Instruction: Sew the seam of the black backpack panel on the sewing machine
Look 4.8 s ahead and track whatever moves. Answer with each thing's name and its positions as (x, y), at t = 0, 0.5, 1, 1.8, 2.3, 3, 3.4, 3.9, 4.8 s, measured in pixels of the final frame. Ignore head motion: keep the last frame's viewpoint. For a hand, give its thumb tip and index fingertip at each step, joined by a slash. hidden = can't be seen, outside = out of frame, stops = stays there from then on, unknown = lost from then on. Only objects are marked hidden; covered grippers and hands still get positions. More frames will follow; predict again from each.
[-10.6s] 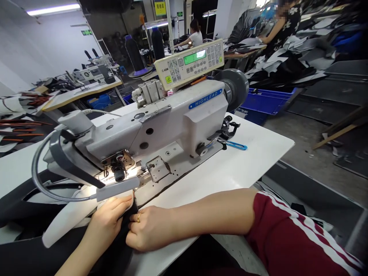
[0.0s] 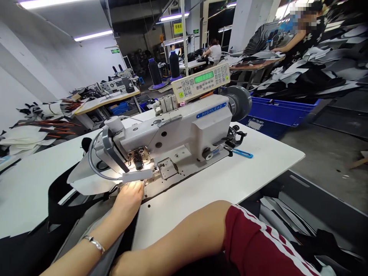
black backpack panel with grey lining and orange piping: (83, 219) (84, 225) (86, 230) (76, 242) (53, 273) (80, 254) (86, 239) (96, 223) (99, 210)
left hand: (134, 193)/(140, 192) (132, 197)/(142, 192) (135, 197)/(142, 193) (135, 206)/(141, 199) (112, 237)/(120, 240) (131, 239)/(141, 250) (132, 228)/(142, 233) (135, 216)/(144, 215) (139, 194)/(142, 199)

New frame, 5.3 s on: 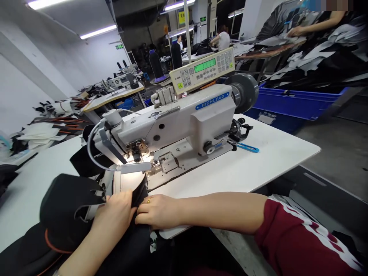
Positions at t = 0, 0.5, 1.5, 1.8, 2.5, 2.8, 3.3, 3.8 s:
black backpack panel with grey lining and orange piping: (86, 215) (82, 236) (98, 211) (101, 208) (99, 254) (105, 234) (98, 214) (102, 216)
left hand: (130, 203)/(127, 203) (121, 220)/(131, 220) (131, 207)/(144, 193) (132, 202)/(145, 189) unknown
right hand: (144, 223)/(139, 220) (132, 226)/(134, 229) (146, 215)/(149, 218) (146, 210)/(149, 214) (138, 217)/(134, 215) (143, 204)/(142, 198) (142, 204)/(143, 198) (150, 203)/(151, 207)

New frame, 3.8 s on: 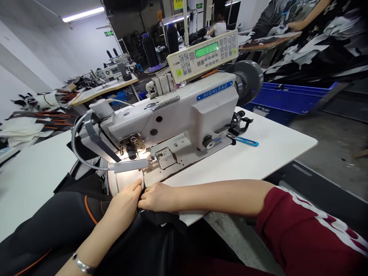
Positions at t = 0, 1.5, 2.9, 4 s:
black backpack panel with grey lining and orange piping: (95, 219) (91, 212) (91, 204) (93, 216)
left hand: (131, 199)/(144, 190) (133, 197)/(136, 192) (130, 196)/(131, 198) (136, 196)/(145, 183)
right hand: (147, 202)/(148, 206) (139, 202)/(139, 194) (139, 202)/(138, 193) (145, 198)/(147, 203)

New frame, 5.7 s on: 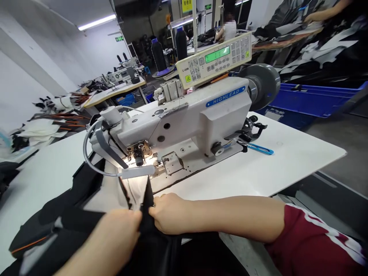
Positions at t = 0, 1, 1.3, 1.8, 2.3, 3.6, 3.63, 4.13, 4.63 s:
black backpack panel with grey lining and orange piping: (92, 215) (102, 205) (106, 229) (101, 237) (103, 231) (106, 206) (106, 205) (104, 203) (106, 210)
left hand: (130, 231)/(137, 226) (141, 214)/(145, 218) (125, 203)/(123, 210) (111, 216)/(119, 207) (141, 213)/(145, 202) (140, 199)/(150, 189) (139, 199)/(150, 189) (140, 192)/(149, 184) (144, 192)/(150, 187)
right hand: (155, 222)/(157, 218) (146, 214)/(157, 212) (161, 207)/(160, 204) (159, 203)/(156, 203) (157, 205)/(155, 202) (155, 195)/(157, 194) (155, 194)/(158, 193) (156, 190)/(155, 188) (156, 191)/(156, 189)

